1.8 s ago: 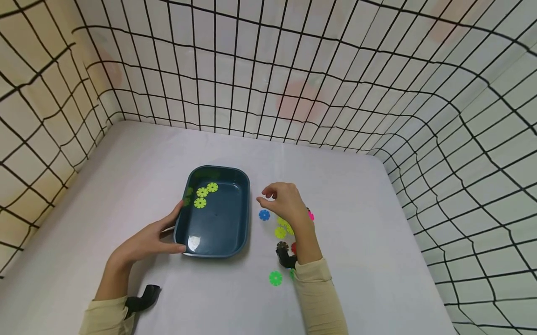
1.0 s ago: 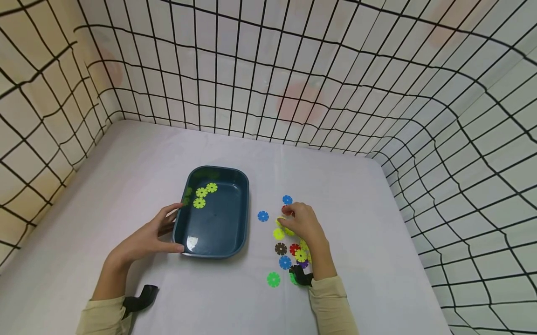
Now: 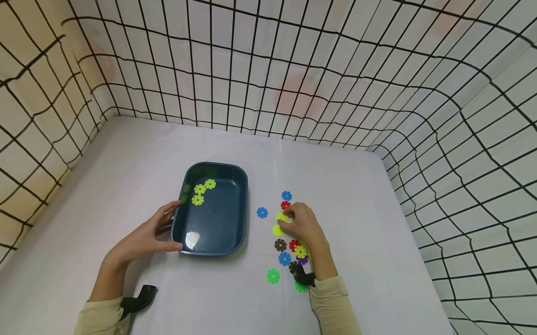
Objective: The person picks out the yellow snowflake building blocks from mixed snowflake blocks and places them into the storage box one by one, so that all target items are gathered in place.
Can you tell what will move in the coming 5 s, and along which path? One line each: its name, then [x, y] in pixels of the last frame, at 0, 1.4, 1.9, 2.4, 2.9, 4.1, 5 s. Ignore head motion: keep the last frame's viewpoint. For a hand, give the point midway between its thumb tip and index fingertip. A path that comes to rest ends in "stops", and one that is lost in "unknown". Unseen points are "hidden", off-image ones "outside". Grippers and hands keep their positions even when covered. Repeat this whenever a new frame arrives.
yellow snowflake block: [282, 218] [283, 215] [280, 209] [275, 205] [269, 198] [218, 178] hidden
right hand: [285, 219] [286, 216] [284, 209] [279, 205] [272, 200] [222, 180] [214, 185]

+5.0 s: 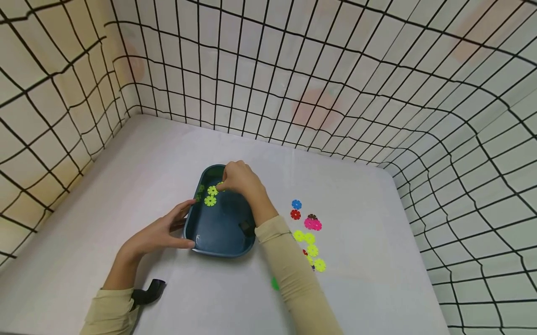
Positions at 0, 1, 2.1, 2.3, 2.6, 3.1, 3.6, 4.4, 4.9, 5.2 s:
right hand: [228, 187] [222, 194] [225, 197] [223, 195] [221, 191] [223, 184] [235, 188] [268, 203] [282, 217] [283, 225]

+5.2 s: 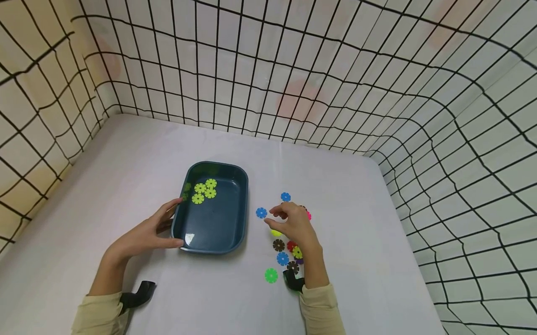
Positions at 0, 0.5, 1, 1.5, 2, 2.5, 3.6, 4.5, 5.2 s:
yellow snowflake block: [276, 232] [276, 232] [277, 227] [277, 228] [277, 229] [277, 229] [278, 228] [275, 221] [262, 200]
right hand: [272, 217] [275, 224] [277, 228] [279, 230] [280, 232] [280, 232] [281, 231] [278, 224] [266, 202]

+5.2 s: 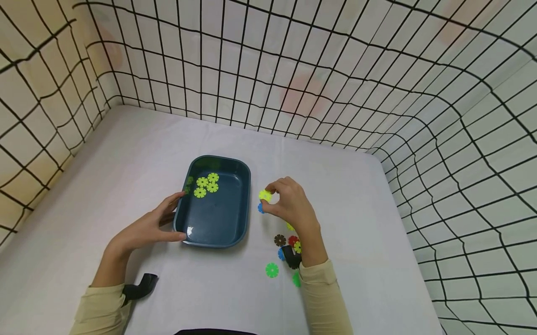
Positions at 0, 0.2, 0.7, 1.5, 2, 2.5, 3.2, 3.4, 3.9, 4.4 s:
yellow snowflake block: [265, 195] [257, 191] [239, 178] [211, 171] hidden hidden hidden hidden [211, 195] [211, 195]
right hand: [269, 198] [260, 193] [241, 180] [214, 174] [216, 189] [212, 195] [212, 196] [212, 195] [213, 190] [215, 185]

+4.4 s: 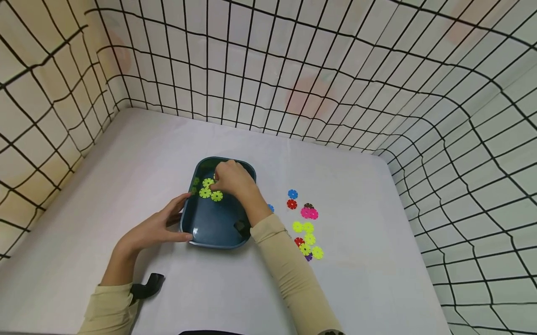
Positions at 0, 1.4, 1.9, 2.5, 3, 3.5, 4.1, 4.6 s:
right hand: [221, 187] [260, 194] [285, 203] [302, 228] [307, 239] [307, 249] stops

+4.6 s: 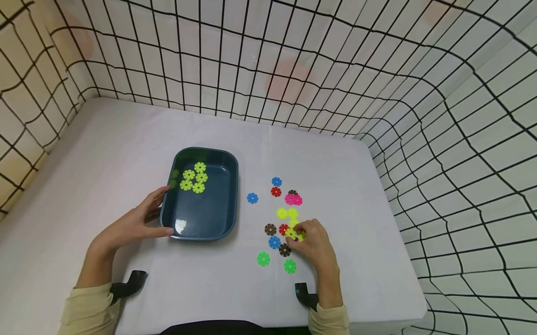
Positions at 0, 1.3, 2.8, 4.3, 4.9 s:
yellow snowflake block: [291, 233] [275, 209] [216, 160] hidden hidden
right hand: [294, 235] [278, 212] [220, 162] [212, 166] [211, 169]

